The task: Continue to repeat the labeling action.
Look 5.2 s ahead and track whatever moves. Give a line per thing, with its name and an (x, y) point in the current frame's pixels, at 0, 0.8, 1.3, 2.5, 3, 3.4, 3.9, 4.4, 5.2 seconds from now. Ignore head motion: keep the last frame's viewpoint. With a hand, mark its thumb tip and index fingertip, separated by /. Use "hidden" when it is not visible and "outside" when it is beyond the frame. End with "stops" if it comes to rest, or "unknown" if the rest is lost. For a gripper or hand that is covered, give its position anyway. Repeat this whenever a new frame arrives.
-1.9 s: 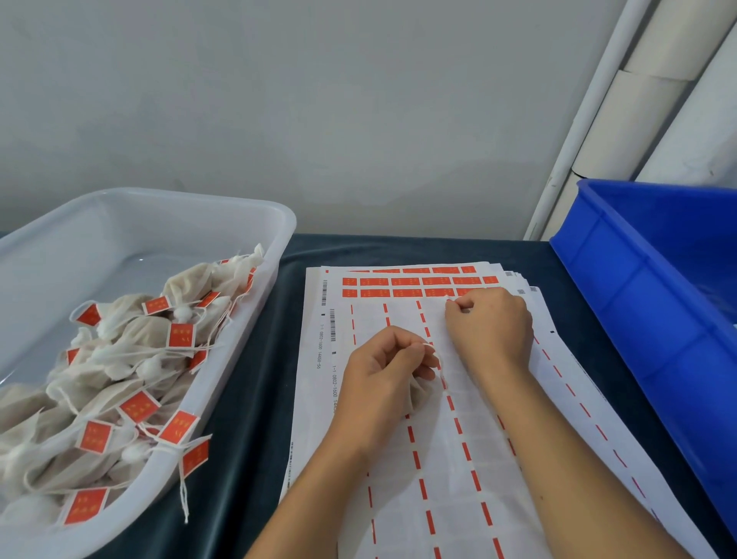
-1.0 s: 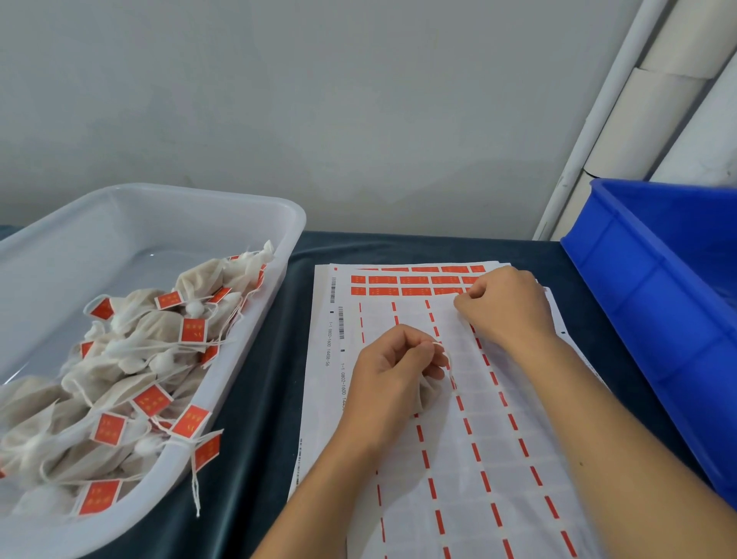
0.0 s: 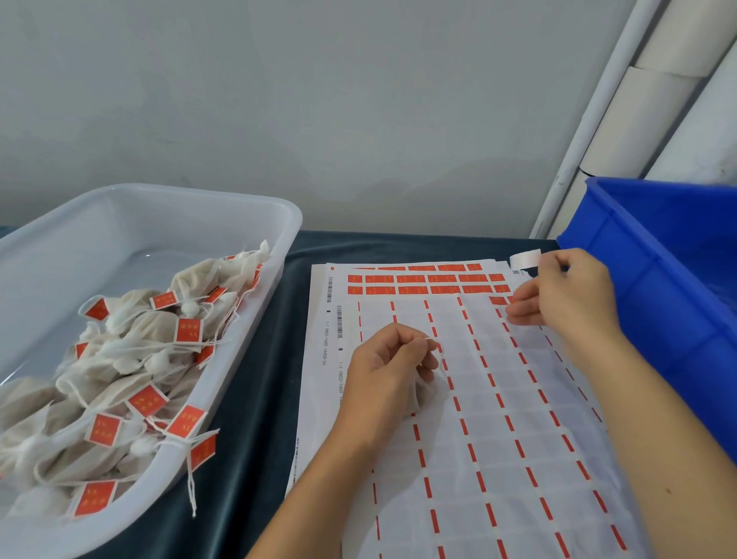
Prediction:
white cloth drawstring pouch: (421, 392) (408, 393) (416, 400) (428, 408) (429, 410) (423, 411) (416, 413) (422, 414) (427, 409)
red sticker label: (525, 260) (488, 327) (479, 337) (462, 351) (463, 354) (458, 358) (443, 353) (449, 357) (454, 353)
left hand: (418, 337)/(440, 351) (407, 329)/(425, 341) (418, 337)/(436, 348) (440, 345)/(460, 362) (440, 350)/(461, 367) (445, 348)/(463, 366) (443, 341)/(451, 365) (447, 346)/(453, 372) (449, 346)/(459, 370)
right hand: (545, 256)/(538, 260) (486, 340)/(478, 327) (481, 341)/(478, 320) (463, 349)/(456, 346) (460, 353)/(456, 352) (467, 351)/(463, 342) (472, 353)/(449, 339) (466, 357)/(453, 371) (468, 358)/(453, 351)

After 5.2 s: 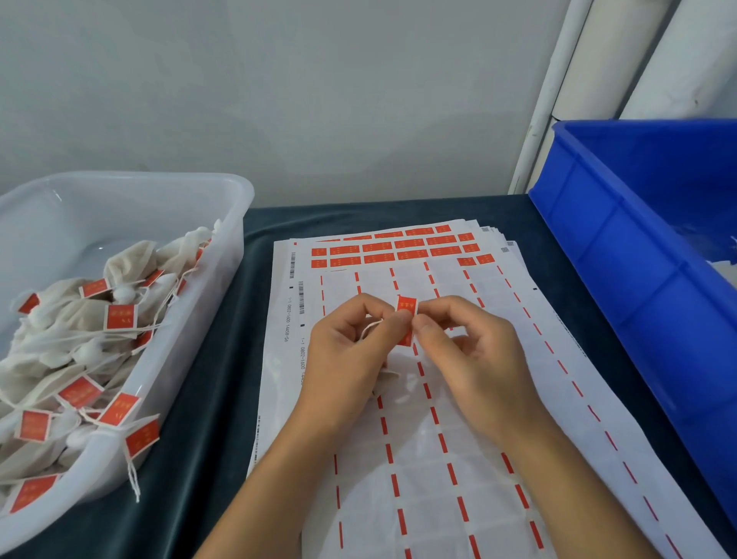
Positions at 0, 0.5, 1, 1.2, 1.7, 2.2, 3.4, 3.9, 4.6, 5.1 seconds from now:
white cloth drawstring pouch: (382, 373) (375, 341) hidden hidden hidden hidden (363, 370) (371, 373) (109, 284) (103, 287)
red sticker label: (407, 313) (427, 311) (419, 322) (417, 323) (428, 333) (423, 336) (426, 338) (414, 339) hidden hidden
left hand: (404, 308)/(412, 331) (423, 315)/(399, 314) (423, 329)/(422, 306) (424, 331)/(422, 307) (430, 324)/(426, 315) (417, 323)/(420, 320) (372, 322)/(393, 318) (385, 329)/(372, 341) (42, 236)/(65, 256) (79, 287)/(90, 282)
right hand: (420, 317)/(406, 312) (433, 311)/(428, 318) (427, 320)/(424, 324) (430, 321)/(435, 324) (439, 310)/(432, 312) (430, 313)/(430, 322) (423, 320)/(421, 324) (411, 325)/(408, 321) (98, 301)/(76, 301) (112, 309)/(87, 262)

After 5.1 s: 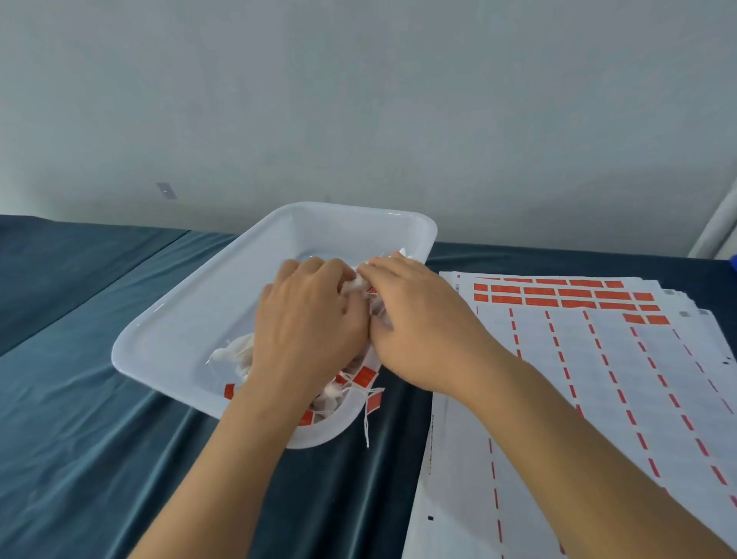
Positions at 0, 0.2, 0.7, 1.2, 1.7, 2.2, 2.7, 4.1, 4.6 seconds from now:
white cloth drawstring pouch: (362, 290) (391, 271) hidden hidden hidden hidden hidden hidden hidden
white cloth drawstring pouch: hidden hidden hidden hidden hidden hidden outside (539, 388) (542, 391)
white sticker backing sheet with red dashes: (605, 432) (605, 432) (605, 432) (651, 503) (645, 505) (631, 504) (614, 478) stops
left hand: (348, 288)/(349, 285) (377, 285)/(377, 268) (623, 407)/(640, 419) (698, 450)/(701, 406) outside outside outside/(731, 382) (546, 371)/(555, 387) (571, 373)/(563, 380)
right hand: (372, 307)/(356, 272) (409, 302)/(390, 305) (650, 440)/(657, 449) outside outside outside outside (592, 371)/(575, 358) (575, 374)/(571, 377)

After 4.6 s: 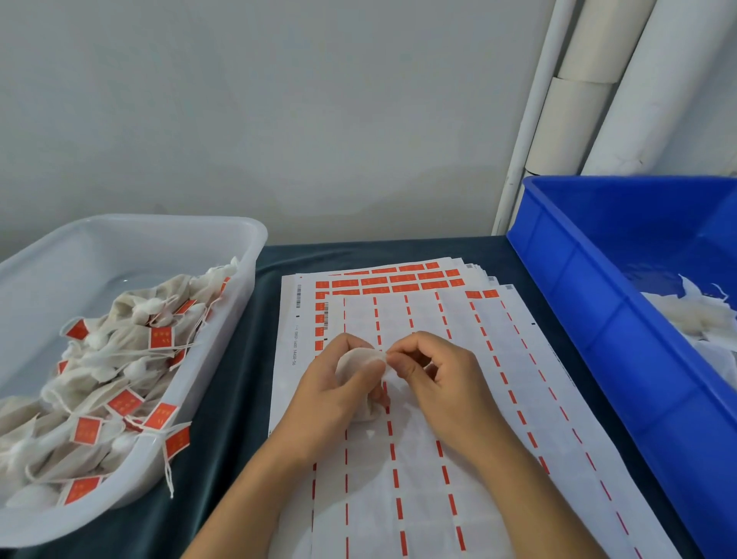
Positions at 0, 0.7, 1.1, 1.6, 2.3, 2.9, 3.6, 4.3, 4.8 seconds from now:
white cloth drawstring pouch: (362, 378) (383, 405) (379, 397) (364, 377) (373, 384) (361, 365) (370, 383) (378, 382) (378, 383)
left hand: (380, 355)/(380, 362) (399, 375)/(397, 412) (384, 370)/(391, 400) (372, 350)/(378, 381) (377, 360)/(395, 396) (363, 344)/(390, 351) (393, 374)/(394, 393) (387, 373)/(396, 384) (392, 374)/(400, 383)
right hand: (387, 355)/(385, 358) (454, 329)/(456, 336) (450, 324)/(448, 327) (385, 355)/(383, 318) (401, 354)/(405, 354) (388, 361)/(393, 361) (383, 364)/(383, 362) (393, 357)/(391, 359) (392, 357)/(392, 362)

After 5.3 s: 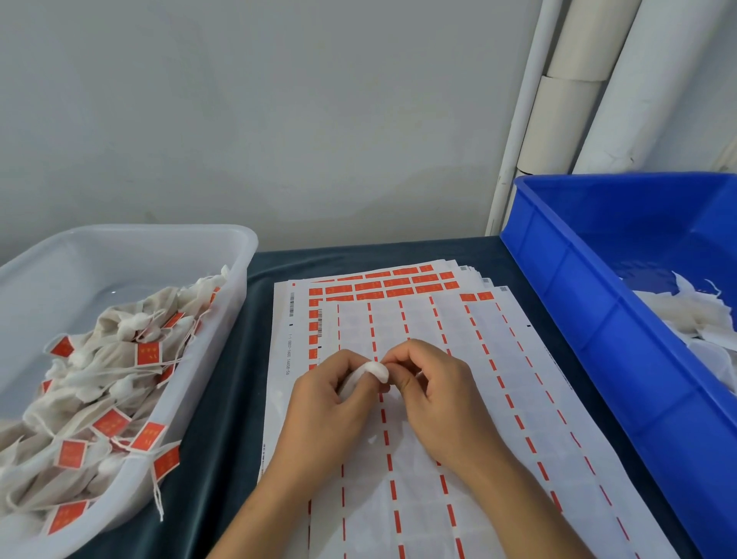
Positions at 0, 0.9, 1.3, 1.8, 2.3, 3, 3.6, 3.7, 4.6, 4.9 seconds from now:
left hand: (378, 361)/(386, 374) (378, 363)/(387, 381) (372, 363)/(388, 382) (368, 365)/(384, 379) (369, 368)/(385, 386) (383, 375)/(390, 397) (377, 365)/(399, 374) (376, 365)/(398, 378) (366, 363)/(387, 367) (362, 362)/(386, 362)
right hand: (384, 366)/(381, 368) (385, 363)/(381, 358) (382, 365)/(383, 359) (376, 378)/(376, 359) (376, 377)/(381, 358) (378, 388)/(388, 381) (401, 363)/(409, 361) (403, 361)/(415, 364) (399, 354)/(388, 362) (418, 334)/(394, 356)

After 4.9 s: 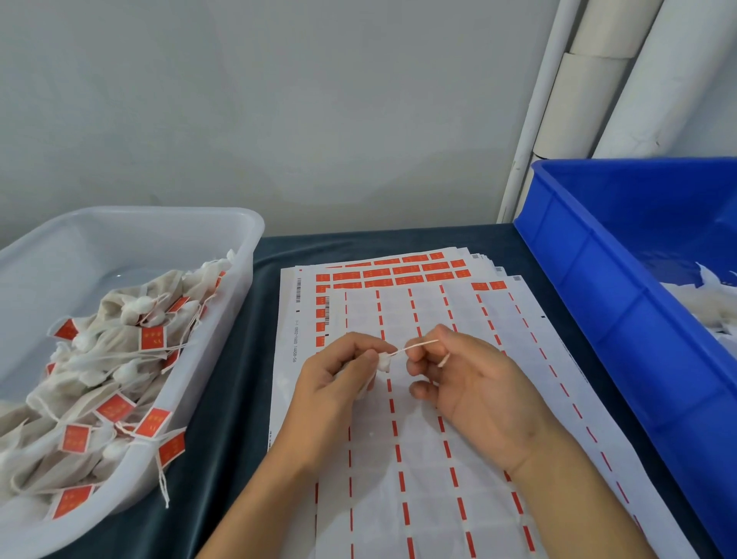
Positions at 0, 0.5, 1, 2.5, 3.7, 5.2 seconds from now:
white cloth drawstring pouch: (379, 368) (370, 383) (383, 410) (374, 401) (362, 414) (356, 406)
white sticker backing sheet with red dashes: (454, 429) (454, 429) (454, 429) (454, 429) (440, 416) (443, 409)
red sticker label: (489, 286) (489, 286) (489, 286) (475, 283) hidden (459, 281)
left hand: (372, 351)/(396, 351) (403, 366)/(415, 378) (387, 377)/(406, 386) (381, 344)/(389, 356) (369, 343)/(376, 354) (361, 340)/(368, 353)
right hand: (430, 323)/(406, 346) (448, 323)/(441, 342) (443, 316)/(414, 338) (468, 278)/(482, 296) (439, 280)/(456, 281) (464, 272)/(464, 291)

